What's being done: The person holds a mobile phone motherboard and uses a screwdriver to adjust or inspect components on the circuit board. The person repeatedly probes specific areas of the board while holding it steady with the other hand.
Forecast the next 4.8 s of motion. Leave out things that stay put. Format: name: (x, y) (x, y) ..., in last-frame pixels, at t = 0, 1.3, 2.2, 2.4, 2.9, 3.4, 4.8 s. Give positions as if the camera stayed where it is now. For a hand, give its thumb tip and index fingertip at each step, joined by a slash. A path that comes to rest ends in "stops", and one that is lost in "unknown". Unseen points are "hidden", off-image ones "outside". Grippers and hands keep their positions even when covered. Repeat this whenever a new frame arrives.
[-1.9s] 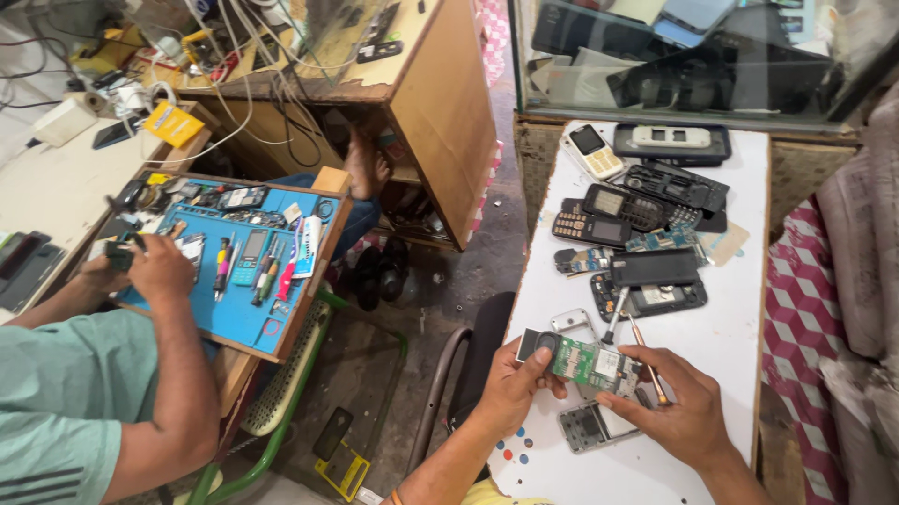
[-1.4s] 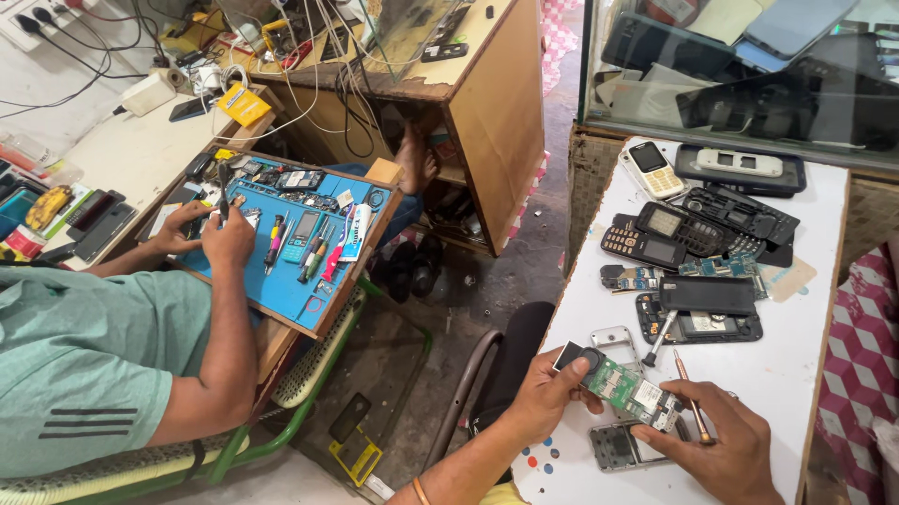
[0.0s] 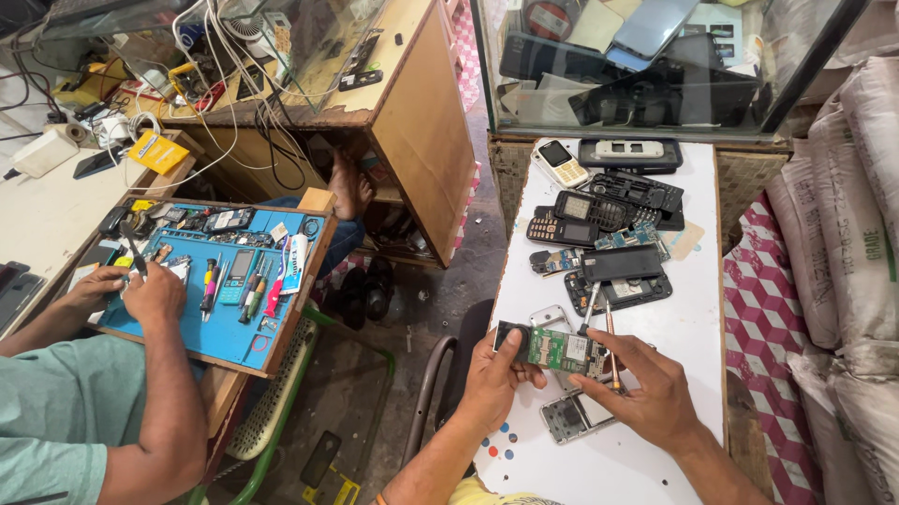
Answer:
green phone motherboard with screen: (549, 348) (554, 345) (541, 335) (540, 331) (550, 343) (546, 341) (550, 347)
thin copper-coloured screwdriver: (612, 348) (612, 348) (623, 340) (626, 375) (584, 372) (581, 379) (581, 370)
left hand: (512, 332)/(533, 340) (515, 332)/(536, 342) (511, 335)/(528, 338) (509, 333)/(525, 336) (528, 348)/(535, 343) stops
right hand: (577, 383)/(591, 331) (583, 374)/(595, 320) (598, 367)/(610, 321) (609, 370)/(603, 343) (583, 378)/(576, 353) (580, 386)/(573, 362) (578, 380)/(572, 354)

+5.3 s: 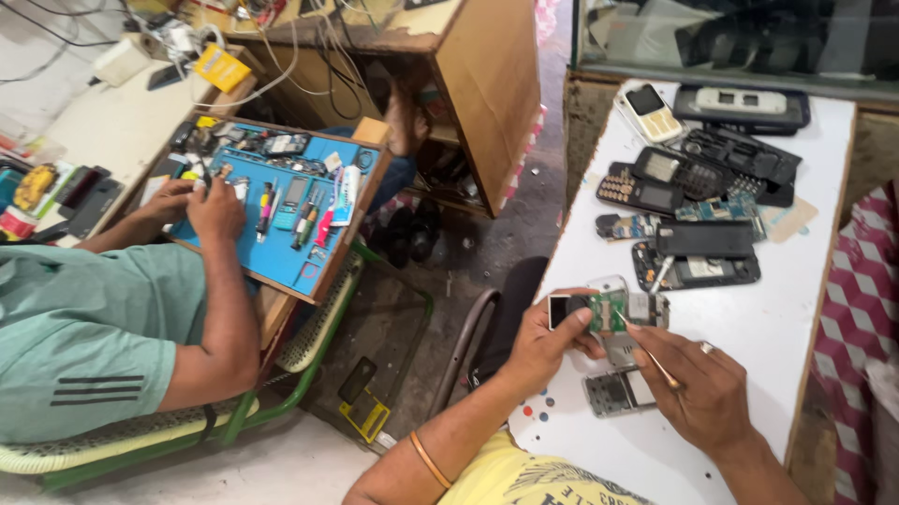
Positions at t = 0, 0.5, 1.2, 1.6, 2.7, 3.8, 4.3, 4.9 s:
green phone motherboard with screen: (608, 311) (613, 314) (614, 316) (611, 312) (604, 311) (592, 299) stops
left hand: (585, 313)/(595, 300) (591, 315)/(604, 301) (593, 318)/(605, 300) (589, 314)/(602, 299) (581, 311)/(591, 297) (568, 306)/(576, 288) stops

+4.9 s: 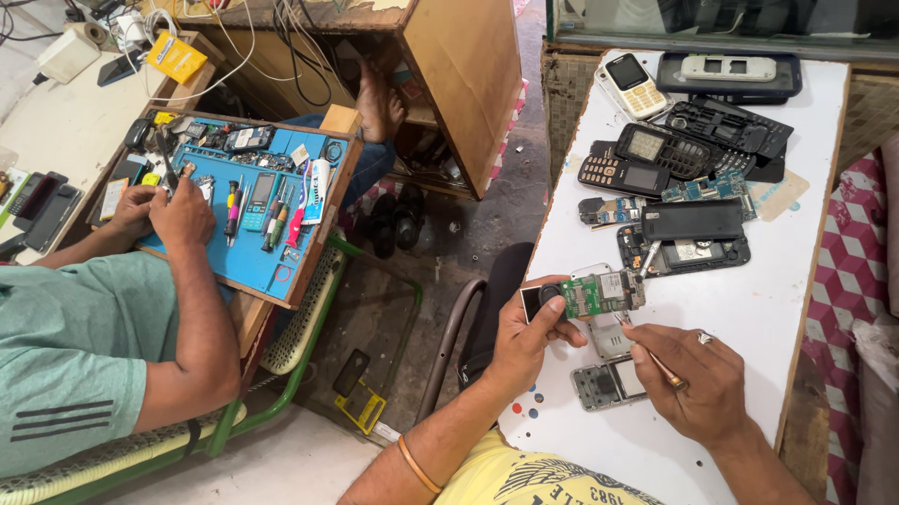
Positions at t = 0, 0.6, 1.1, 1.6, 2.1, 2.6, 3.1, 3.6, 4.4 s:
green phone motherboard with screen: (582, 296) (582, 297) (585, 298) (592, 306) stops
left hand: (557, 301)/(567, 283) (556, 302)/(566, 284) (560, 302)/(570, 284) (568, 311)/(578, 294) (571, 317)/(582, 297) stops

